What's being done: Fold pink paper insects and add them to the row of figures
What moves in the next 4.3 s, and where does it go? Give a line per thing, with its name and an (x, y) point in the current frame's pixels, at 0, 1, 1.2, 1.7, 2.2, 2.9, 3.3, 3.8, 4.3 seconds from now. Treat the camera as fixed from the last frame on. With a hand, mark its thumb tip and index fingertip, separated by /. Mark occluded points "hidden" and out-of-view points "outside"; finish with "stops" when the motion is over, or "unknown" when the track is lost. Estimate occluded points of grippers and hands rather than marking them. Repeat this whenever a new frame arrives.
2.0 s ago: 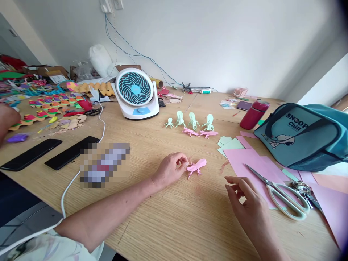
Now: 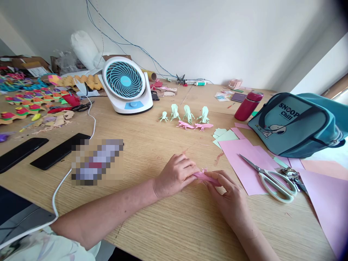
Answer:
pink paper insect: (207, 178) (204, 179) (205, 179) (204, 178) (204, 180) (200, 182) (198, 185) (199, 186) (201, 179)
left hand: (199, 175)/(201, 172) (202, 178)/(199, 178) (202, 179)/(201, 177) (200, 181)/(202, 176) (204, 185)/(203, 178) (198, 180)/(196, 182) (199, 185)/(197, 187) (202, 189)/(197, 187) (204, 182)/(198, 184)
right hand: (209, 180)/(204, 176) (206, 182)/(201, 178) (206, 182)/(201, 178) (207, 182)/(202, 178) (207, 183)/(201, 179) (205, 185)/(198, 180) (204, 188)/(197, 182) (205, 189)/(195, 181) (209, 183)/(208, 165)

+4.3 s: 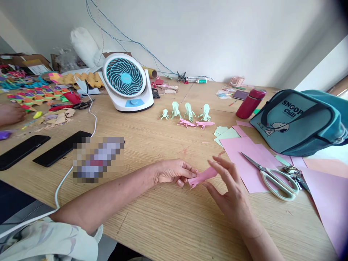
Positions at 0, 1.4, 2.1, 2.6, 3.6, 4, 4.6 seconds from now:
pink paper insect: (202, 177) (198, 166) (199, 165) (197, 168) (205, 176) (203, 175) (200, 170)
left hand: (205, 179)/(199, 182) (196, 171)/(191, 171) (196, 168)/(191, 170) (190, 167)/(192, 170) (193, 168)/(198, 172) (202, 181)/(201, 173) (204, 173)/(206, 175)
right hand: (210, 181)/(209, 163) (214, 175)/(212, 166) (208, 179)/(206, 175) (205, 178)/(202, 177) (210, 176)/(206, 168) (209, 177)/(206, 173) (212, 176)/(211, 171)

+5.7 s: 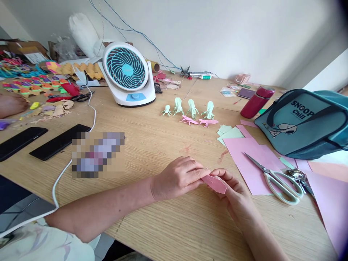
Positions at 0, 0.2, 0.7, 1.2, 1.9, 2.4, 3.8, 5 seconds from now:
pink paper insect: (214, 183) (213, 182) (204, 177) (204, 178) (206, 181) (205, 180) (203, 180) (203, 177)
left hand: (204, 180)/(211, 174) (202, 180)/(209, 174) (193, 165)/(202, 167) (194, 175)/(199, 174) (197, 174)/(202, 174) (200, 179)/(201, 176) (199, 179)/(199, 179) (196, 175)/(200, 173)
right hand: (213, 180)/(211, 176) (213, 178)/(211, 176) (221, 175)/(218, 173) (206, 184)/(204, 175) (202, 182)/(200, 178) (203, 182)/(199, 176) (203, 182)/(196, 180) (217, 177)/(215, 171)

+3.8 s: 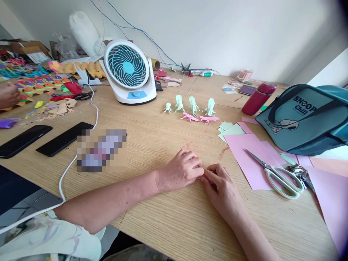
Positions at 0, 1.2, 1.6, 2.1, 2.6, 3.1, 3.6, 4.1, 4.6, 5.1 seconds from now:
pink paper insect: (203, 175) (203, 172) (197, 149) (173, 113) (173, 115) (175, 114) (176, 113) (177, 119) (216, 144) (214, 149)
left hand: (200, 174)/(200, 174) (197, 171)/(200, 169) (193, 150)/(191, 149) (168, 115)/(170, 113) (171, 118)/(170, 116) (169, 116)/(172, 114) (173, 116)/(174, 114) (180, 118)/(181, 118) (213, 144)/(207, 144) (211, 152)/(208, 149)
right hand: (203, 177)/(197, 175) (217, 172)/(215, 166) (220, 172)/(216, 168) (215, 174)/(211, 170) (210, 174)/(207, 173) (209, 175)/(207, 173) (209, 174)/(206, 173) (209, 174)/(207, 172) (220, 154)/(219, 154) (215, 156)/(214, 156)

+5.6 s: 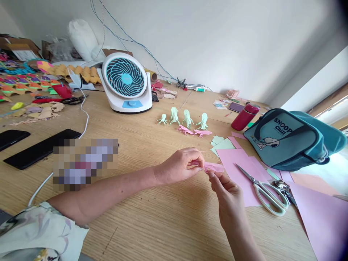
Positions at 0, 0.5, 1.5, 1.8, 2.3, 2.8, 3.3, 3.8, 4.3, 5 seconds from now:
pink paper insect: (209, 167) (210, 169) (197, 158) (205, 166) (206, 172) (207, 173) (208, 174) (206, 174) stops
left hand: (201, 167)/(203, 168) (202, 168)/(203, 171) (192, 159)/(193, 157) (200, 165)/(201, 162) (203, 171)/(206, 171) (205, 172)/(207, 171) (205, 172)/(206, 173) (204, 172)/(206, 176) (201, 175)/(206, 176) (206, 174)/(205, 177)
right hand: (207, 172)/(205, 173) (207, 172)/(202, 174) (205, 174)/(203, 175) (205, 172)/(201, 171) (204, 174)/(203, 173) (203, 174)/(202, 174) (204, 174)/(204, 174) (202, 176)/(203, 175) stops

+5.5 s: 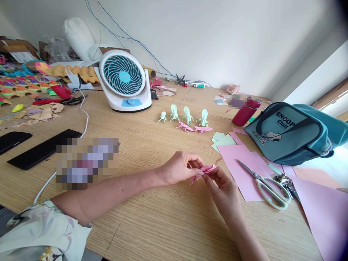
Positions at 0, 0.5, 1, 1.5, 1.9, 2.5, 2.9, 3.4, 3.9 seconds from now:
pink paper insect: (203, 172) (202, 172) (204, 173) (205, 173) (208, 173) (204, 175) (198, 179) (199, 179) (200, 176)
left hand: (208, 174)/(205, 174) (204, 174)/(203, 170) (212, 176)/(206, 175) (210, 175)/(206, 177) (207, 172)/(206, 174) (200, 171)/(198, 174) (194, 174)/(198, 171) (194, 176)/(197, 174) (195, 176)/(198, 170)
right hand: (203, 174)/(201, 172) (203, 174)/(201, 173) (203, 175)/(202, 172) (205, 174)/(202, 175) (207, 174)/(206, 177) (213, 175)/(208, 166) (224, 173)/(218, 168) (216, 175)/(211, 172) (212, 176)/(208, 174)

